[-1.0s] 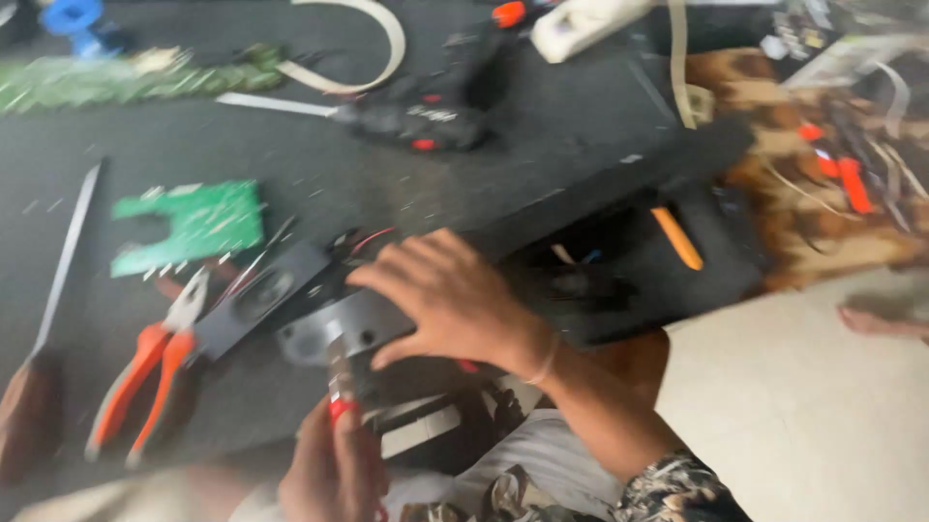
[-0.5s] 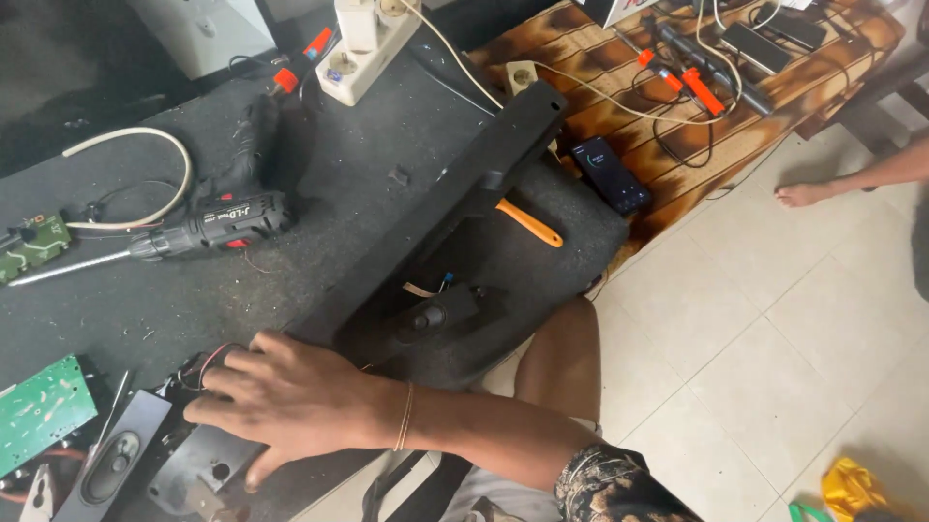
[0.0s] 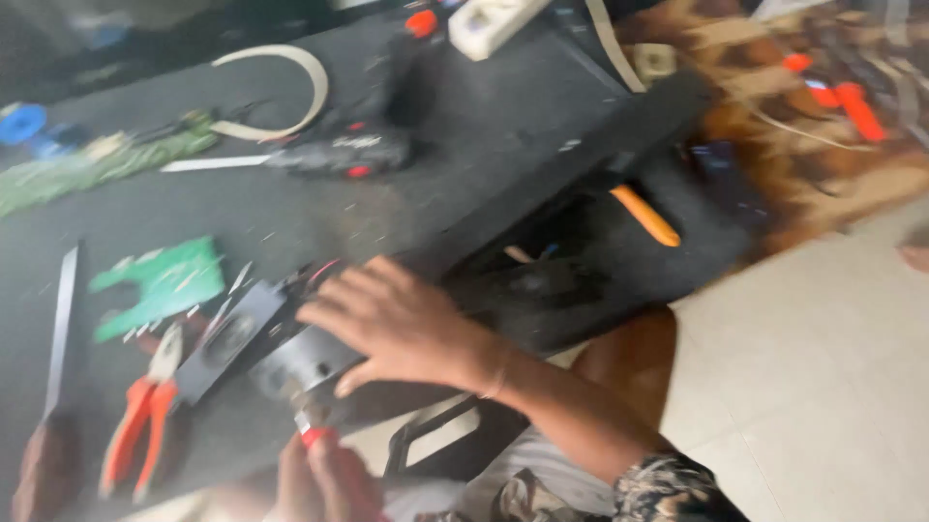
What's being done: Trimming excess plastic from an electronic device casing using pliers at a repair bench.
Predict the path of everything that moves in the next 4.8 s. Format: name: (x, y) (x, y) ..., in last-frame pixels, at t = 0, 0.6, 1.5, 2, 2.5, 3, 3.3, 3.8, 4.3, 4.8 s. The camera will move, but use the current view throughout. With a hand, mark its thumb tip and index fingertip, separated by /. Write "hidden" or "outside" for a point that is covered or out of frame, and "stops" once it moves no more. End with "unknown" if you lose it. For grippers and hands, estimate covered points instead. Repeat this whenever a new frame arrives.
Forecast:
red-handled utility knife: (314, 434) (467, 353) (478, 356) stops
left hand: (312, 440)/(333, 419) (470, 349)/(491, 343) (483, 356)/(501, 347) (486, 356)/(503, 345) (481, 358)/(503, 348) (483, 358)/(502, 343) stops
right hand: (342, 398)/(306, 315) (513, 316)/(536, 233) (523, 323)/(558, 243) stops

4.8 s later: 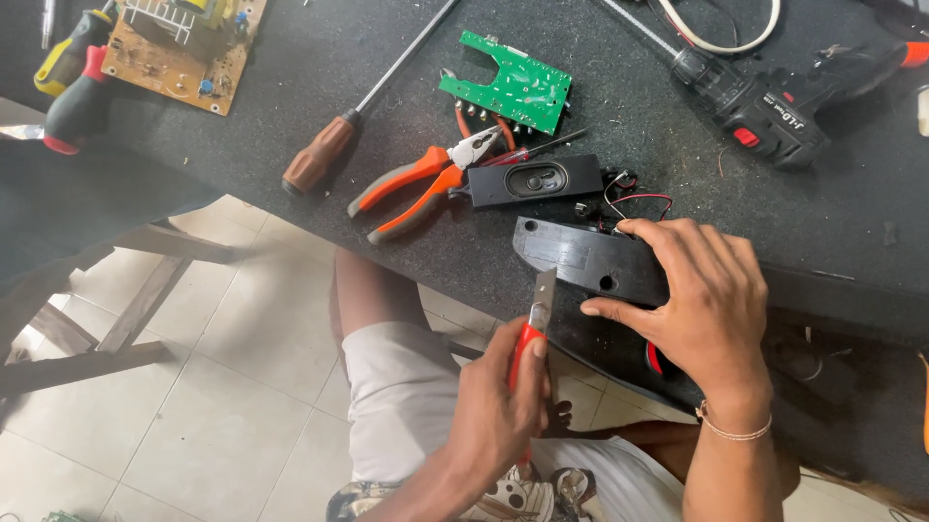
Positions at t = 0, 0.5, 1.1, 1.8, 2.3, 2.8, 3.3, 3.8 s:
red-handled utility knife: (530, 338) (533, 339) (541, 345) (545, 343) (551, 346) (562, 350) (562, 352) (551, 346)
left hand: (538, 340)/(554, 329) (540, 342)/(553, 326) (553, 349)/(563, 329) (554, 348)/(559, 335) (562, 353)/(564, 333) (570, 359)/(571, 341) (570, 360)/(571, 334) (561, 354)/(564, 336)

